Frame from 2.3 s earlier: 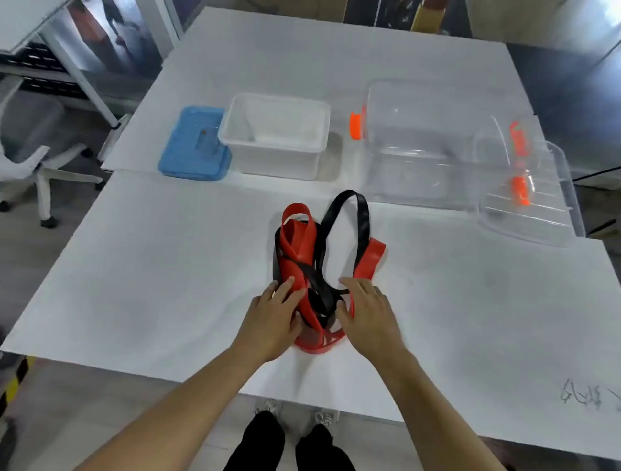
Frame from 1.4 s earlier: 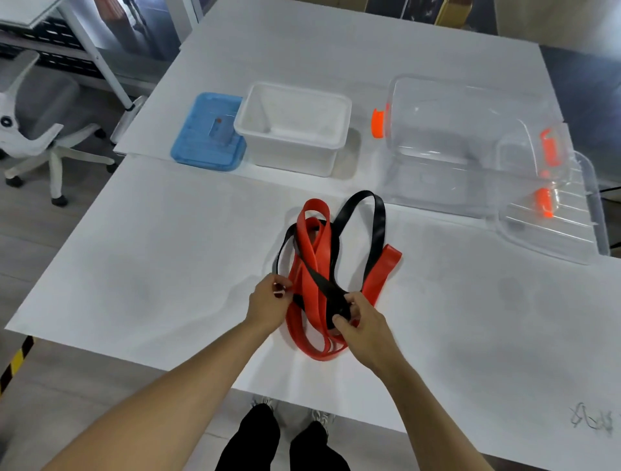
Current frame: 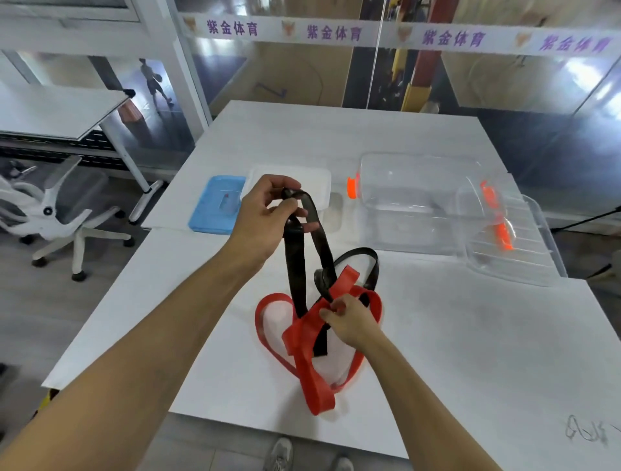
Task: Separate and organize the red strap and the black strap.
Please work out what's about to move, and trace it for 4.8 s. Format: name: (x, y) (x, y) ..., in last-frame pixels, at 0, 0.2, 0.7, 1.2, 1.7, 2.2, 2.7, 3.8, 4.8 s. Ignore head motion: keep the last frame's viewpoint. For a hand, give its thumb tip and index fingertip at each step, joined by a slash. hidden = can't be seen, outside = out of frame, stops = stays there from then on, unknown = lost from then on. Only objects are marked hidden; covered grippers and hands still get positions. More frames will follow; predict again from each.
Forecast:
red strap: (307, 335) (300, 334) (335, 334) (366, 343) (405, 297) (403, 341) (432, 361) (292, 317) (269, 327)
black strap: (326, 267) (327, 263) (316, 284) (315, 311) (324, 294) (301, 309) (322, 310) (317, 300) (321, 307)
left hand: (291, 204)/(296, 193) (289, 191)/(294, 178) (255, 205)/(259, 193) (241, 247)/(250, 239) (226, 258)/(223, 264) (159, 249)/(165, 245) (237, 305)/(250, 299) (268, 289)/(278, 281) (209, 273)/(223, 277)
right hand: (322, 308)/(331, 307) (302, 314)/(320, 329) (343, 299)/(335, 309) (364, 314)/(360, 276) (418, 244)/(413, 201) (459, 249)/(453, 216) (431, 272)/(430, 252) (330, 229)/(327, 228) (372, 321)/(366, 314)

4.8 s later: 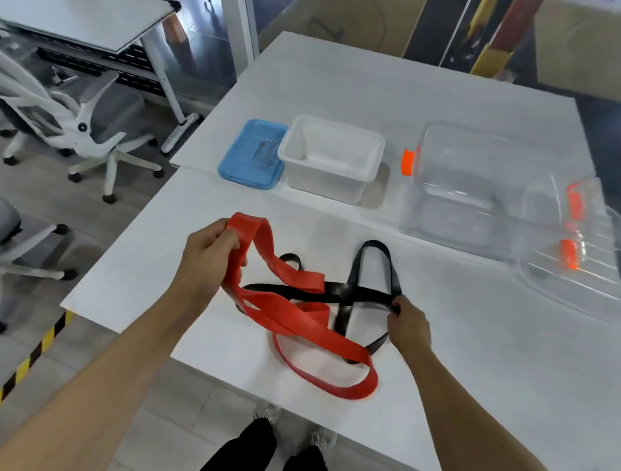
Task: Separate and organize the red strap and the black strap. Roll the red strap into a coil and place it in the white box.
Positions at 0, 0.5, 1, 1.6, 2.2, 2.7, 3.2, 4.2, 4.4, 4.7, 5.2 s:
red strap: (291, 316) (302, 298) (328, 289) (329, 297) (327, 303) (339, 284) (327, 213) (388, 24) (388, 111) (334, 252) (313, 300)
black strap: (347, 294) (454, 327) outside (539, 347) outside stops
left hand: (232, 238)/(248, 248) (271, 208)/(279, 221) (321, 226)/(330, 235) (315, 260)/(332, 264) (335, 278)/(351, 273) (333, 280)/(347, 286) (315, 230)/(320, 219) (313, 38)/(320, 36) (302, 157)/(312, 156) (294, 277)/(305, 277) (303, 257)/(314, 272)
right hand: (398, 317)/(393, 308) (575, 342)/(581, 335) outside (489, 351)/(517, 353) (368, 245)/(334, 257) (389, 184)/(377, 195) (399, 81)/(392, 83) outside (408, 39)/(417, 1) (351, 215)/(347, 195) (319, 294)/(308, 287)

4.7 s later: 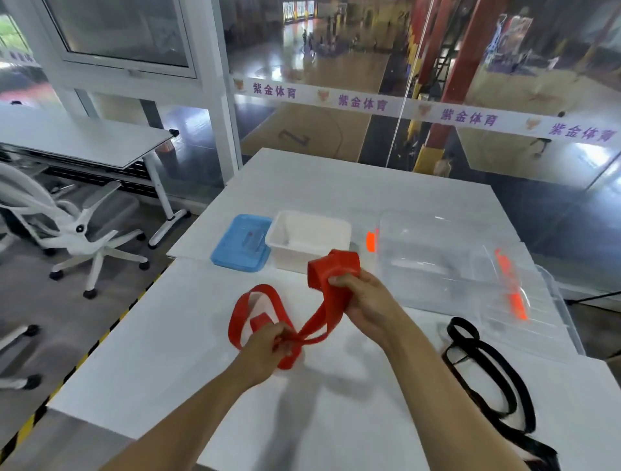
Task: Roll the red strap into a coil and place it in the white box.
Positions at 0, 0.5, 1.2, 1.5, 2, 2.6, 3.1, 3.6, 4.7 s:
red strap: (320, 316) (306, 360) (298, 339) (308, 333) (318, 339) (337, 370) (313, 381) (319, 305) (315, 332)
left hand: (288, 344)/(297, 343) (295, 325)/(305, 337) (272, 291)/(271, 266) (276, 275)/(290, 270) (324, 292)/(311, 272) (310, 314)/(327, 303) (301, 318)/(319, 308) (311, 318)/(316, 273) (304, 319)/(307, 313)
right hand: (329, 285)/(325, 271) (311, 352)/(302, 348) (353, 312)/(348, 312) (320, 333)/(320, 337) (326, 336)/(332, 353) (313, 339)/(301, 357) (317, 330)/(317, 340) (317, 301)/(300, 306) (308, 344)/(303, 342)

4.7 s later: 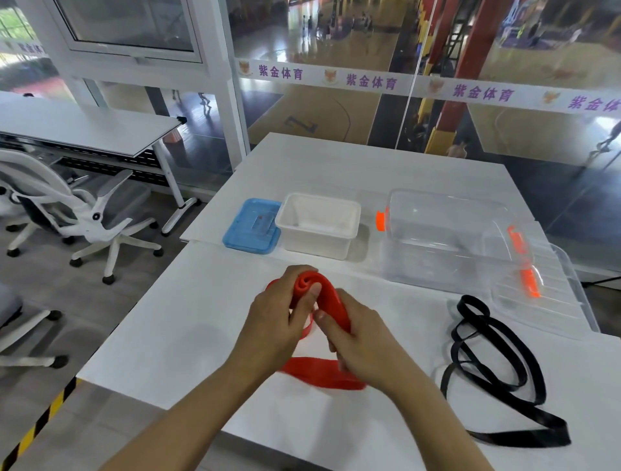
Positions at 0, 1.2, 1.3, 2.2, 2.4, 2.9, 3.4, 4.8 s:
red strap: (327, 296) (340, 281) (343, 278) (330, 306) (335, 305) (332, 306) (348, 278) (351, 250)
left hand: (316, 284)/(319, 279) (330, 270)/(330, 261) (337, 266)/(332, 257) (352, 309)/(353, 306) (351, 297)/(354, 302) (337, 292)/(337, 286) (343, 266)/(341, 259) (361, 260)/(356, 230)
right hand: (320, 309)/(315, 306) (340, 304)/(337, 264) (334, 296)/(339, 263) (317, 328)/(325, 270) (323, 327)/(334, 257) (321, 318)/(324, 266) (325, 296)/(348, 254) (345, 272)/(350, 199)

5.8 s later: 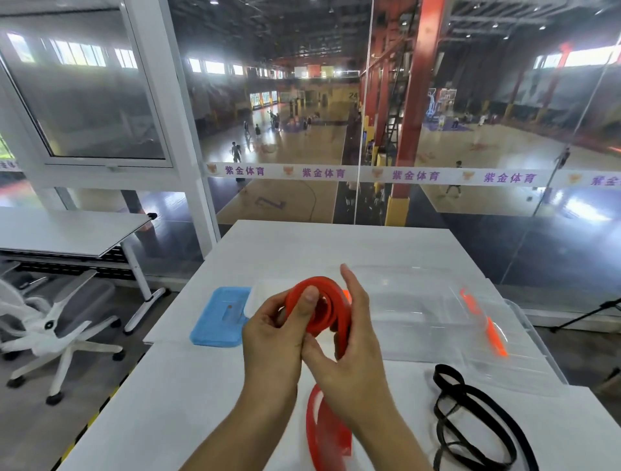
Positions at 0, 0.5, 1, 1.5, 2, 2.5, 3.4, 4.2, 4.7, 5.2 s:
red strap: (320, 306) (315, 334) (311, 345) (313, 320) (313, 358) (316, 338) (292, 355) (293, 312) (305, 339) (305, 354)
left hand: (319, 296)/(311, 291) (311, 324)/(312, 331) (321, 344)/(320, 328) (309, 303)/(306, 295) (322, 339)/(321, 322) (316, 324)/(318, 309) (310, 343)/(308, 317) (272, 290)/(293, 286) (297, 318)/(299, 323) (310, 341)/(310, 322)
right hand: (298, 337)/(338, 269) (307, 359)/(308, 297) (310, 373)/(305, 299) (291, 360)/(323, 288) (312, 379)/(303, 310) (316, 373)/(321, 292) (292, 386)/(283, 300) (285, 363)/(314, 284) (301, 377)/(309, 298) (316, 388)/(308, 308)

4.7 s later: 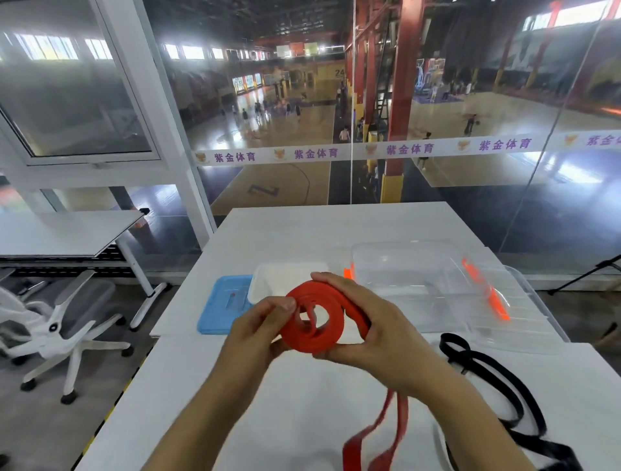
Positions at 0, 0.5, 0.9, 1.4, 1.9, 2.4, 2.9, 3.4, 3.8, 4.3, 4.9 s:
red strap: (313, 318) (315, 332) (309, 305) (316, 315) (304, 358) (312, 318) (311, 311) (315, 360) (314, 335) (325, 318) (321, 363)
left hand: (304, 297)/(306, 302) (319, 318)/(317, 300) (300, 288)/(289, 272) (311, 310)/(310, 305) (315, 339)/(317, 319) (301, 300)/(298, 289) (283, 285)/(297, 292) (314, 321)/(324, 332) (308, 313)/(308, 307) (307, 305)/(306, 311) (328, 341)/(330, 331)
right hand: (313, 356)/(315, 277) (328, 365)/(314, 286) (305, 363)/(327, 285) (309, 351)/(330, 281) (319, 394)/(308, 305) (310, 356)/(322, 295) (307, 344)/(327, 280) (333, 404)/(313, 316) (333, 390)/(329, 320) (309, 360)/(338, 290) (332, 405)/(318, 315)

